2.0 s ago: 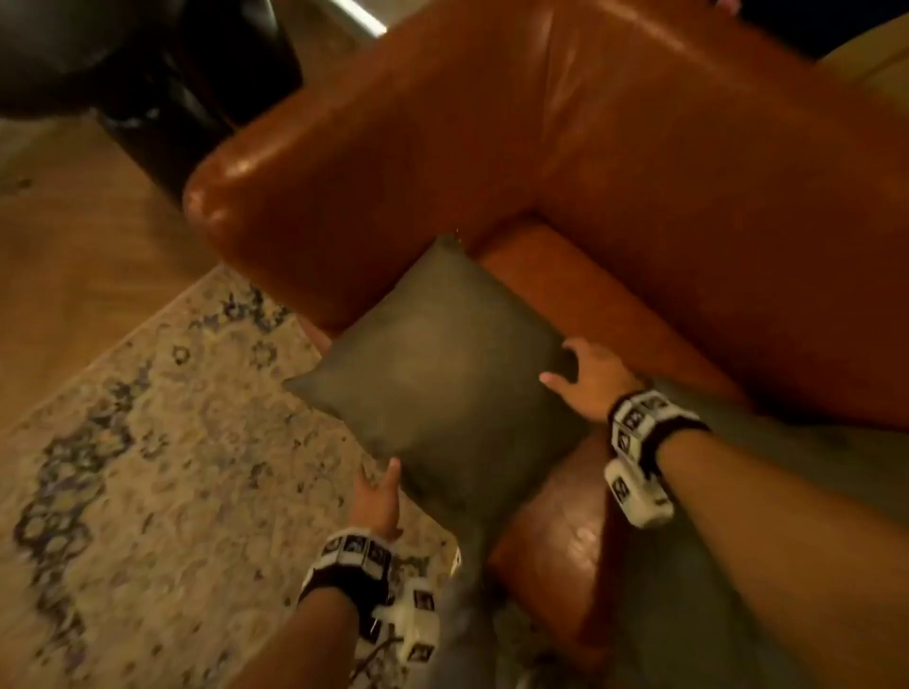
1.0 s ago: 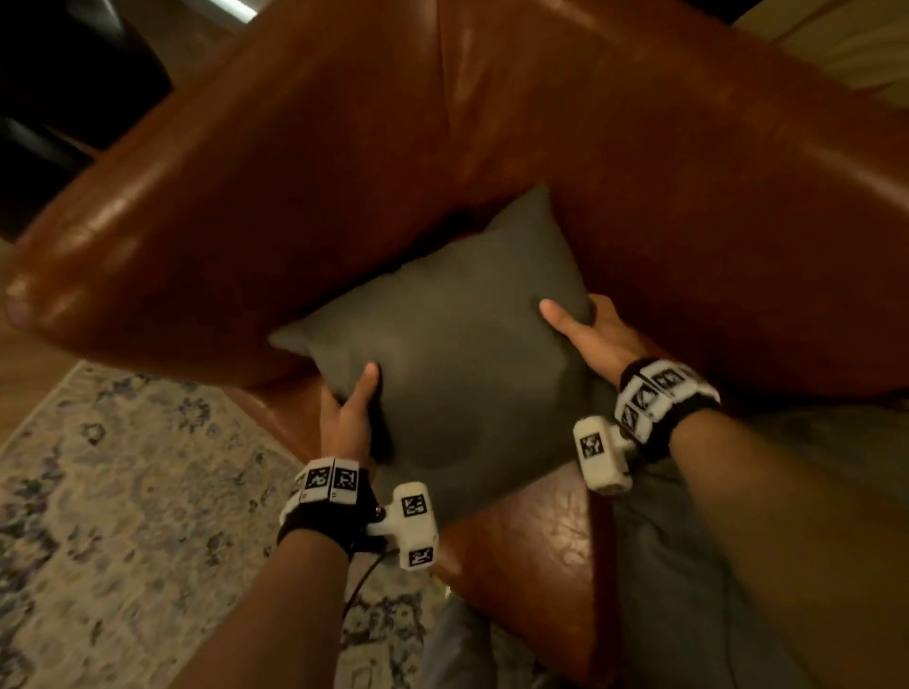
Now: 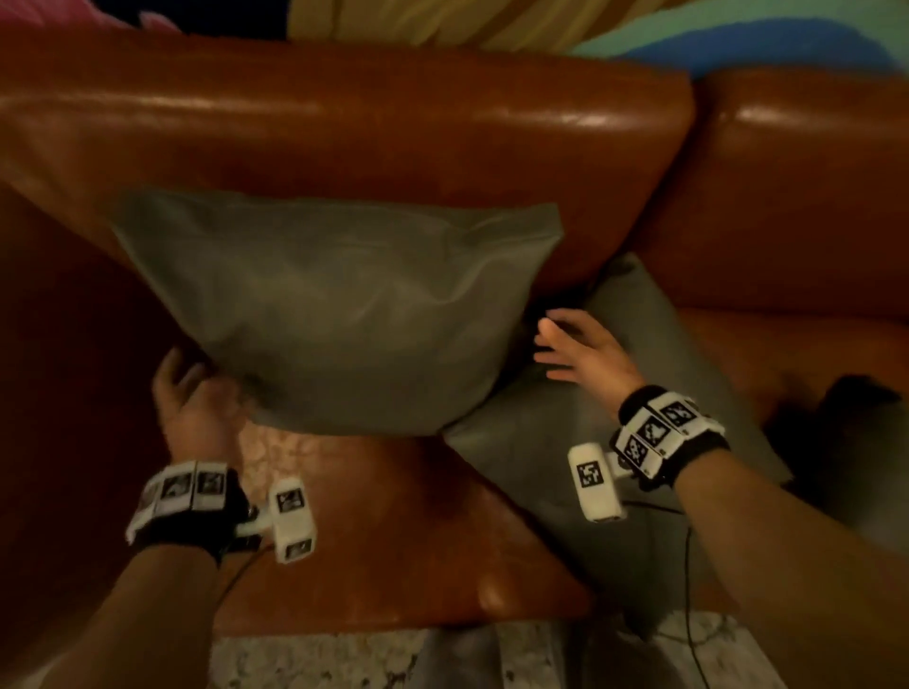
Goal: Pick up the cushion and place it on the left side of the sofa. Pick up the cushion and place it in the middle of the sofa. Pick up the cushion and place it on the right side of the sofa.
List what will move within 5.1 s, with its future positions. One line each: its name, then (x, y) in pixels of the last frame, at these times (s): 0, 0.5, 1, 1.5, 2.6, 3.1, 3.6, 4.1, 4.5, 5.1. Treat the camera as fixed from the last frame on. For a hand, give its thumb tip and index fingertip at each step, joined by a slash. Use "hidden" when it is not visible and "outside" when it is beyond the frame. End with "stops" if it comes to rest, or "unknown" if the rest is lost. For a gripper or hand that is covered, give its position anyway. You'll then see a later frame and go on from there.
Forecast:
gray-green square cushion: (582, 433) (702, 448) (754, 485) (722, 438) (758, 310) (674, 305) (655, 301) stops
gray-green square cushion: (859, 462) (859, 462) (859, 462) (859, 462) (859, 462) (859, 462) (859, 462) outside outside (840, 540)
left hand: (226, 381)/(195, 349) (587, 405)/(542, 367) (635, 414)/(592, 405) (634, 433)/(576, 440) (635, 330)/(607, 301) (575, 306)/(539, 308) (901, 448)/(890, 440) (872, 474)/(842, 425) outside/(903, 402) (790, 477)/(751, 468)
right hand: (534, 323)/(542, 317) (752, 459)/(741, 480) (770, 521)/(768, 522) (779, 429)/(765, 419) outside/(900, 288) (840, 294)/(842, 290) outside outside outside outside

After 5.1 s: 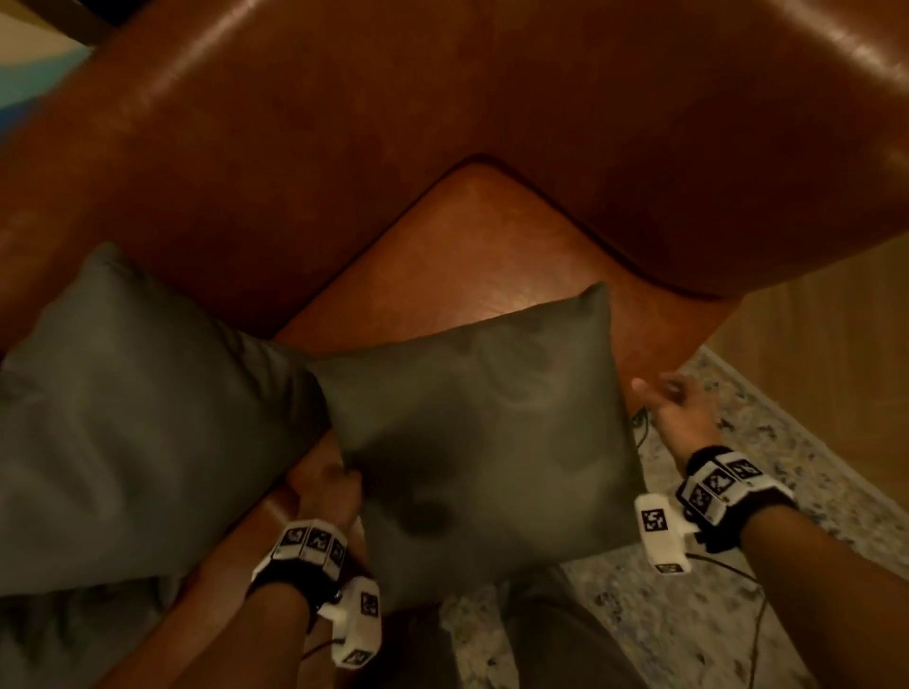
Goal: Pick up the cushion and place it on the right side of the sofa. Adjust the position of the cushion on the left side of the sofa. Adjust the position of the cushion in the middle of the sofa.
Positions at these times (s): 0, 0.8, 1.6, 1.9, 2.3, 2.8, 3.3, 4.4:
gray-green square cushion: (74, 632) (74, 632) (74, 632) (74, 632) outside outside outside outside
gray-green square cushion: (135, 433) (135, 433) (135, 433) (135, 433) (135, 433) (135, 433) (135, 433) (57, 486)
gray-green square cushion: (483, 448) (349, 219) (203, 359) stops
left hand: (362, 466)/(357, 466) (190, 287)/(171, 274) outside outside outside outside outside outside
right hand: (630, 380)/(651, 373) (423, 118)/(454, 66) (246, 591)/(220, 603) outside outside outside (142, 491)/(192, 486) (42, 418)/(138, 345)

